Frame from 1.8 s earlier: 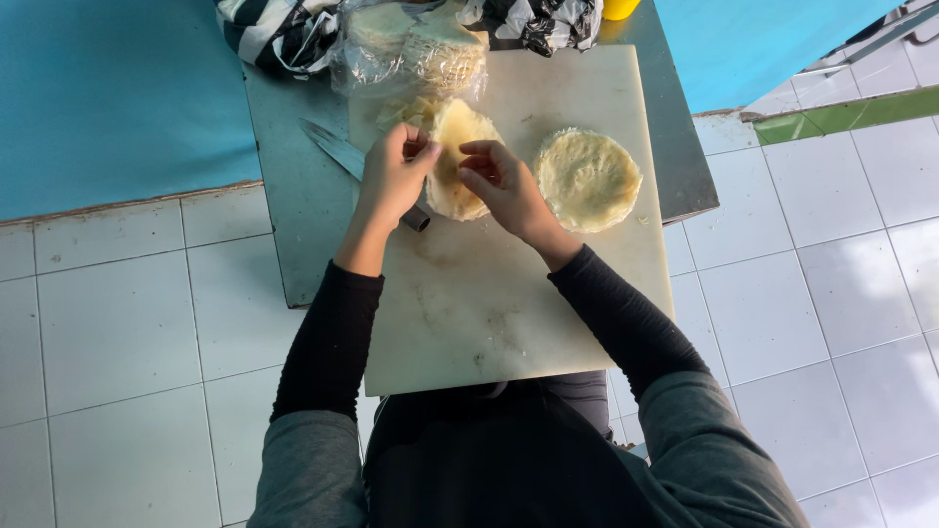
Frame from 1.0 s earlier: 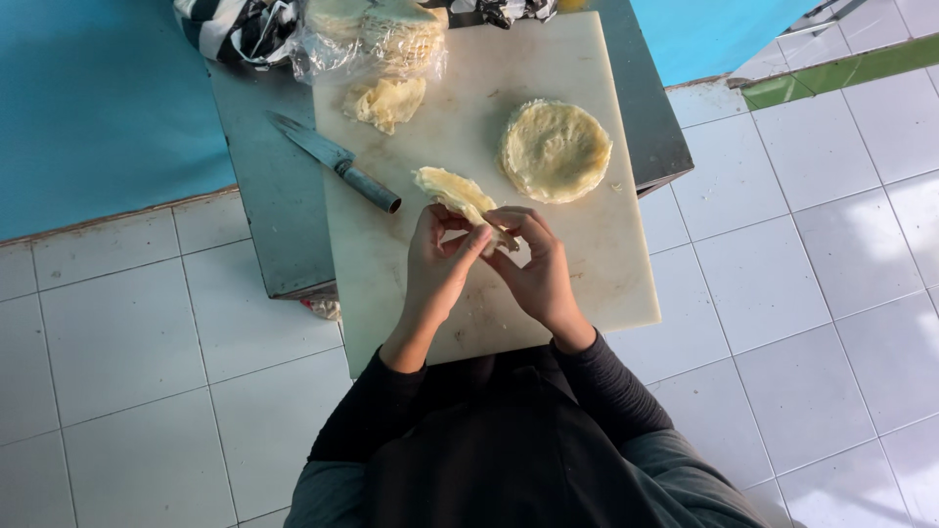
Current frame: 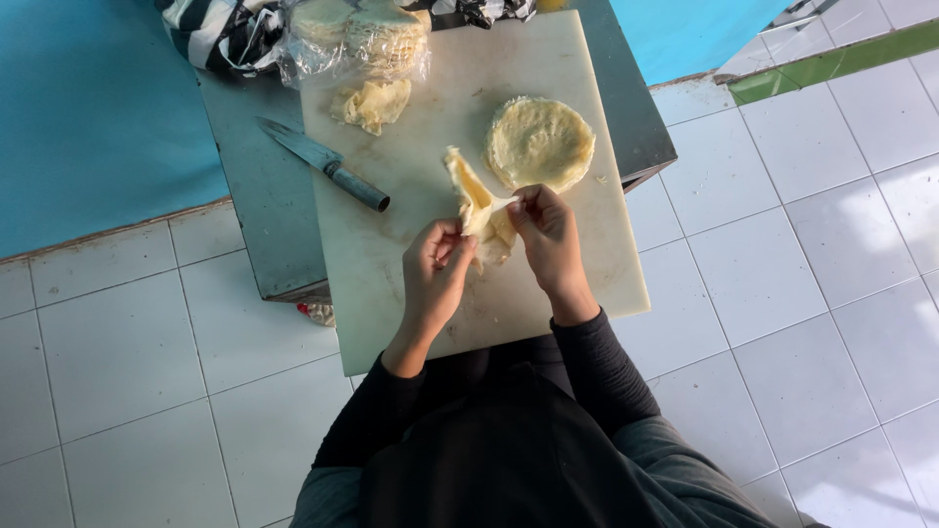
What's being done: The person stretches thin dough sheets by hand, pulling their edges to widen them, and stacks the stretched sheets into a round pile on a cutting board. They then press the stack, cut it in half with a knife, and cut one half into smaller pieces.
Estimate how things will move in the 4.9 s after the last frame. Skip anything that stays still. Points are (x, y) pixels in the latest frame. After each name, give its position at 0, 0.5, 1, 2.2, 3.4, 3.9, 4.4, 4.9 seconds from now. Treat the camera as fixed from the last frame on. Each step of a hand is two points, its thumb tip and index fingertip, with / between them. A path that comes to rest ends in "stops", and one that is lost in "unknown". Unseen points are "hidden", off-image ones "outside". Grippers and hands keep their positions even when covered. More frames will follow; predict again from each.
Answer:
stack of thin dough sheets: (475, 205) (459, 211) (469, 223) (453, 205) (405, 222) stops
thin round dough sheet: (500, 223) (478, 230) (485, 238) (480, 209) (564, 205) (545, 142) (572, 141) (552, 133)
left hand: (472, 237)/(470, 231) (448, 220)/(448, 202) (455, 229)/(456, 229) (466, 215)/(448, 189) (555, 205)/(563, 186) (513, 164)/(523, 164) (542, 126)/(536, 124) (520, 131)/(528, 135)
right hand: (509, 206)/(507, 201) (491, 214)/(481, 207) (485, 205)/(487, 195) (481, 188)/(467, 185) (587, 163)/(577, 155) (584, 171)/(566, 168) (620, 125)/(615, 116) (591, 141)/(584, 134)

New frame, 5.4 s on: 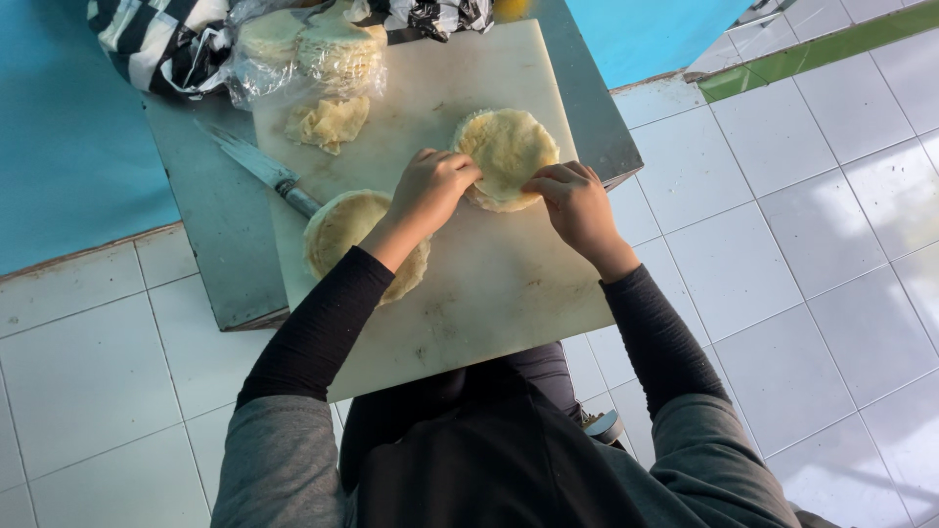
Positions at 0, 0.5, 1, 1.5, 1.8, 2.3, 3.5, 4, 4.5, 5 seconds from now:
stack of thin dough sheets: (364, 246) (364, 246) (380, 246) (396, 253) (412, 268) (386, 276) (386, 276) (386, 276) (386, 261) (409, 267)
thin round dough sheet: hidden hidden hidden (422, 263) (462, 245) (522, 265) (508, 154) (503, 161) stops
left hand: (464, 177)/(477, 176) (310, 240)/(294, 239) (373, 272)/(380, 265) (403, 283)/(405, 277) (374, 287)/(382, 279) (410, 276)/(352, 230) (464, 169)/(472, 171) (315, 239)/(301, 228) (346, 281)/(335, 279) (397, 289)/(402, 281)
right hand: (543, 190)/(530, 187) (416, 270)/(411, 249) (375, 273)/(384, 247) (421, 270)/(420, 257) (488, 219)/(471, 219) (529, 231)/(519, 234) (545, 194)/(525, 191) (432, 284)/(423, 267) (368, 297)/(364, 269) (399, 303)/(411, 272)

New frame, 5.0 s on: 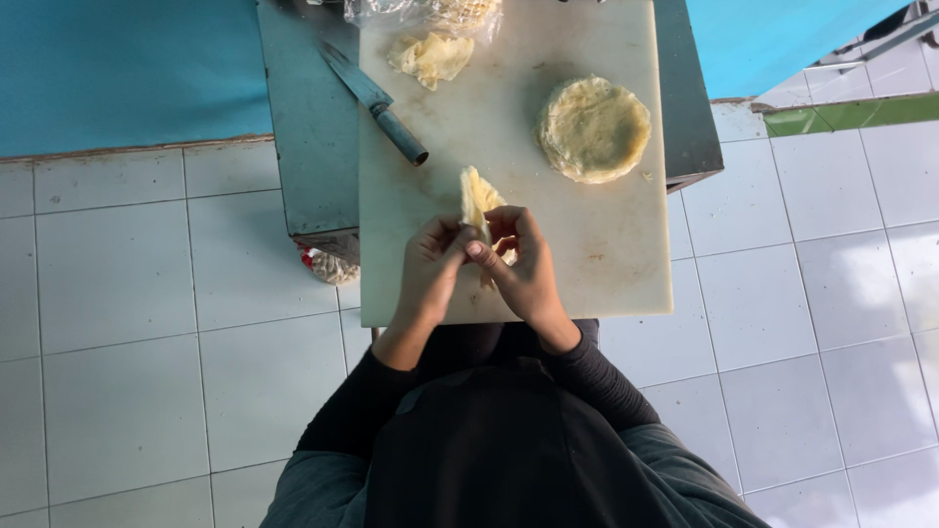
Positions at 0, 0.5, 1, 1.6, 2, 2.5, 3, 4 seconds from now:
stack of thin dough sheets: (483, 213) (510, 239) (509, 258) (504, 255) (451, 229) stops
thin round dough sheet: hidden (536, 263) (535, 252) (575, 217) (646, 192) (695, 86) (625, 89) (592, 128)
left hand: (466, 232)/(471, 226) (510, 273)/(513, 257) (510, 268)/(521, 241) (468, 265)/(494, 246) (455, 215)/(406, 153) (630, 87)/(635, 51) (607, 58)/(611, 54) (424, 145)/(419, 127)
right hand: (471, 243)/(488, 217) (554, 245)/(547, 254) (517, 258)/(528, 244) (603, 186)/(590, 182) (636, 175)/(624, 175) (688, 62)/(676, 86) (665, 77)/(665, 69) (552, 211)/(549, 189)

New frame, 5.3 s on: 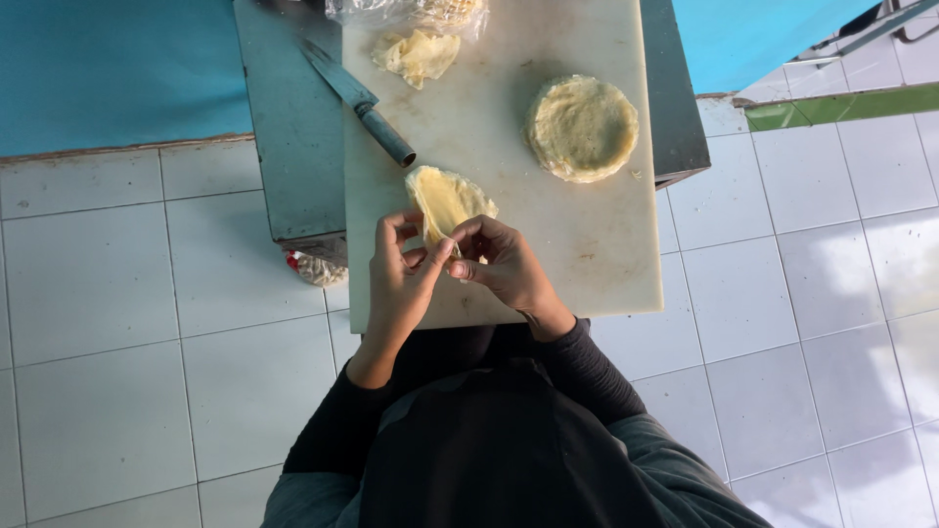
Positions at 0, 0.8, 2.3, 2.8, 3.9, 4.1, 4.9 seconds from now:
stack of thin dough sheets: (450, 210) (457, 241) (427, 209) (427, 209) (440, 220) (445, 226) (450, 252)
thin round dough sheet: hidden (472, 232) (584, 123) stops
left hand: (444, 242)/(422, 216) (455, 256)/(429, 230) (544, 144)/(549, 149) (410, 143)/(403, 120) (439, 257)/(413, 223) (452, 257)/(424, 221) (442, 258)/(445, 226)
right hand: (453, 265)/(451, 242) (488, 215)/(470, 221) (611, 164)/(597, 163) (540, 214)/(533, 197) (449, 281)/(453, 248) (460, 274)/(468, 252) (486, 235)/(467, 225)

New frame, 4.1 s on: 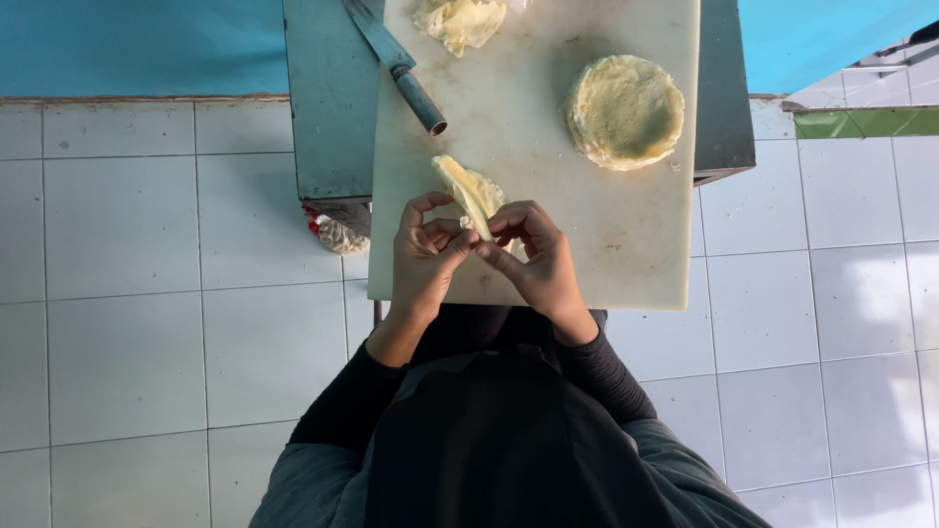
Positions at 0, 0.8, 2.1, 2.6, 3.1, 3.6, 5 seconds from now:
stack of thin dough sheets: (471, 201) (473, 230) (460, 187) (460, 187) (460, 187) (467, 176) (465, 205)
thin round dough sheet: hidden (499, 233) (652, 86) (622, 112) stops
left hand: (474, 235)/(450, 195) (465, 235)/(470, 202) (620, 63)/(632, 63) (576, 118)/(582, 127) (409, 131)/(402, 110) (432, 197)/(422, 187) (612, 213)/(620, 190)
right hand: (481, 252)/(492, 230) (512, 216)/(493, 203) (703, 94)/(708, 88) (662, 149)/(644, 146) (569, 197)/(567, 175) (443, 230)/(452, 197) (681, 182)/(674, 167)

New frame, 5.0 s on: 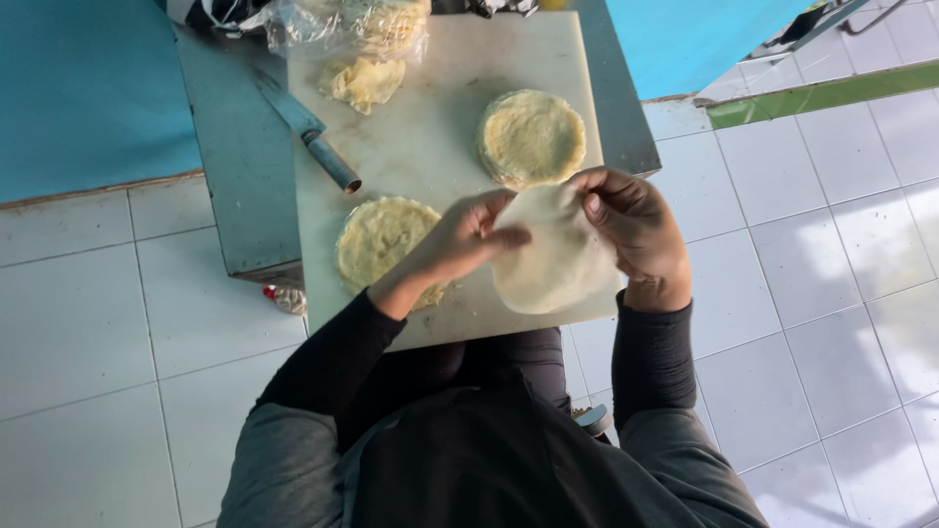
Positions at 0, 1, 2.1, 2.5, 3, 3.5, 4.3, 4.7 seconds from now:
stack of thin dough sheets: (390, 252) (390, 252) (390, 252) (404, 248) (407, 248) (421, 288) (375, 246) (375, 246)
thin round dough sheet: (550, 249) (536, 138) (530, 143) stops
thin round dough sheet: hidden hidden hidden hidden hidden (435, 263) (522, 267) (578, 73)
left hand: (532, 239)/(538, 215) (528, 188)/(529, 150) (354, 263)/(328, 249) (372, 274)/(365, 258) (404, 289)/(384, 249) (411, 292)/(395, 252) (506, 282)/(508, 206) (523, 98)/(524, 98)
right hand: (590, 199)/(580, 187) (566, 163)/(560, 159) (406, 286)/(400, 266) (390, 289)/(395, 267) (420, 287)/(415, 275) (465, 238)/(448, 235) (534, 257)/(529, 242) (598, 121)/(594, 110)

